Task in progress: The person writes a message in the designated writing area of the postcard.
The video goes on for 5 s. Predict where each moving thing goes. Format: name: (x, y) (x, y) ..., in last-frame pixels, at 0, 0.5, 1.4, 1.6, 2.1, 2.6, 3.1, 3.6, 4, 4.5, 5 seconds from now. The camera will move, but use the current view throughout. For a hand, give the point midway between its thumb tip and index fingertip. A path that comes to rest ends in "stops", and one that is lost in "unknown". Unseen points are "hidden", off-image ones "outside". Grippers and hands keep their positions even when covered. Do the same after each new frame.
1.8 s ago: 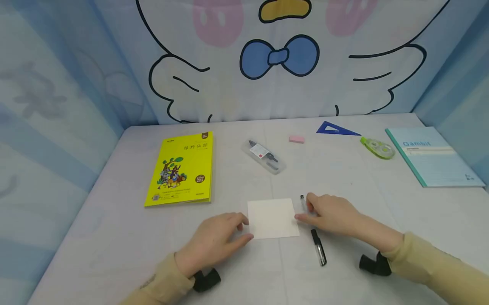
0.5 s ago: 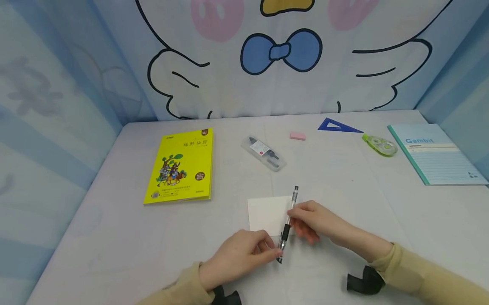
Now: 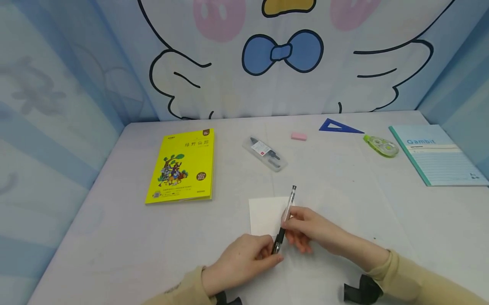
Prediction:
clear gel pen with black grip: (286, 219) (289, 216) (309, 201) (310, 201) (314, 201) (313, 201) (308, 198) (297, 187) (285, 184) (279, 189) (279, 191)
pen cap with black clip: (277, 247) (275, 249) (234, 219) (231, 219) (229, 216) (227, 217) hidden hidden hidden hidden hidden
left hand: (277, 258) (277, 259) (240, 220) (237, 219) (235, 216) (240, 213) (253, 216) (254, 216) unknown
right hand: (283, 227) (283, 227) (299, 207) (301, 207) (304, 206) (303, 206) (293, 202) (281, 188) (266, 189) (260, 192) (264, 195)

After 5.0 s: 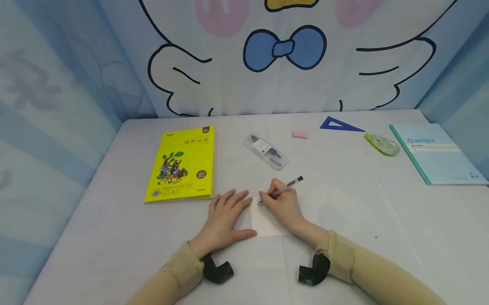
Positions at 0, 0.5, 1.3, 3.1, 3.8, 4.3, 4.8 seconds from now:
clear gel pen with black grip: (280, 190) (282, 190) (287, 189) (296, 187) (300, 187) (302, 187) (306, 187)
right hand: (266, 194) (269, 195) (275, 193) (285, 192) (288, 193) (291, 193) (294, 192)

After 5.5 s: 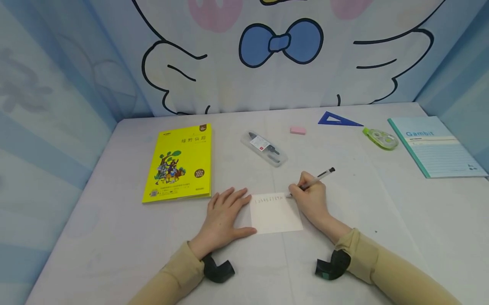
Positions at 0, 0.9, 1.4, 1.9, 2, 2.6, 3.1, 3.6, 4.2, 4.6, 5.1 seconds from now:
clear gel pen with black grip: (311, 183) (314, 182) (321, 179) (304, 181) (297, 185) (275, 194) (277, 195) (277, 195) (279, 194) (281, 194) (283, 193)
right hand: (299, 189) (303, 189) (305, 185) (287, 183) (279, 187) (262, 198) (264, 198) (266, 199) (269, 199) (270, 199) (272, 198)

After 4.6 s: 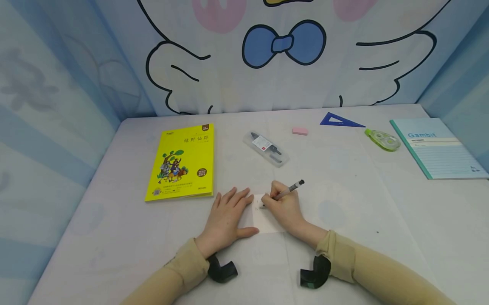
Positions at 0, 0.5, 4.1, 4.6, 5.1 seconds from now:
clear gel pen with black grip: (283, 194) (285, 193) (302, 190) (306, 190) (307, 190)
right hand: (272, 199) (274, 198) (290, 196) (294, 195) (296, 195)

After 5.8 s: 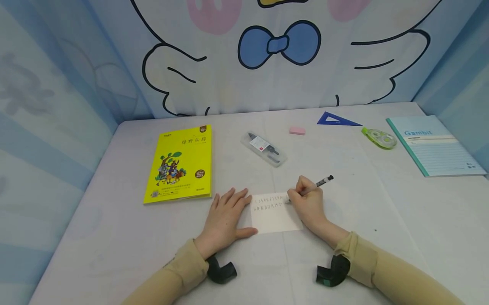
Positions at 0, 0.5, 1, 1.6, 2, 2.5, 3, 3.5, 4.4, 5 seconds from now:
clear gel pen with black grip: (309, 190) (313, 188) (314, 189) (308, 190) (285, 199) (278, 204) (281, 203) (285, 202) (285, 202) (290, 201)
right hand: (297, 194) (301, 194) (302, 194) (290, 190) (267, 199) (261, 206) (266, 207) (270, 206) (274, 206) (276, 204)

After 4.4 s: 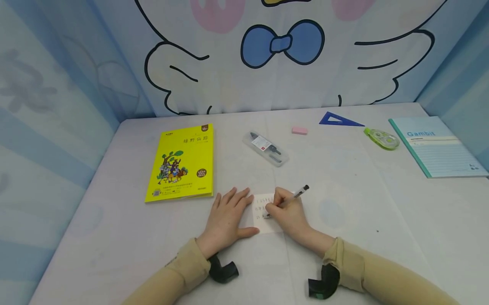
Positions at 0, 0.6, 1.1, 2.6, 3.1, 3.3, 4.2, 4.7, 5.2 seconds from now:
clear gel pen with black grip: (287, 202) (292, 201) (293, 201) (302, 198) (303, 198) (302, 197) (308, 197) stops
right hand: (276, 206) (278, 204) (280, 205) (289, 202) (290, 202) (290, 202) (295, 201) (298, 200) (300, 201)

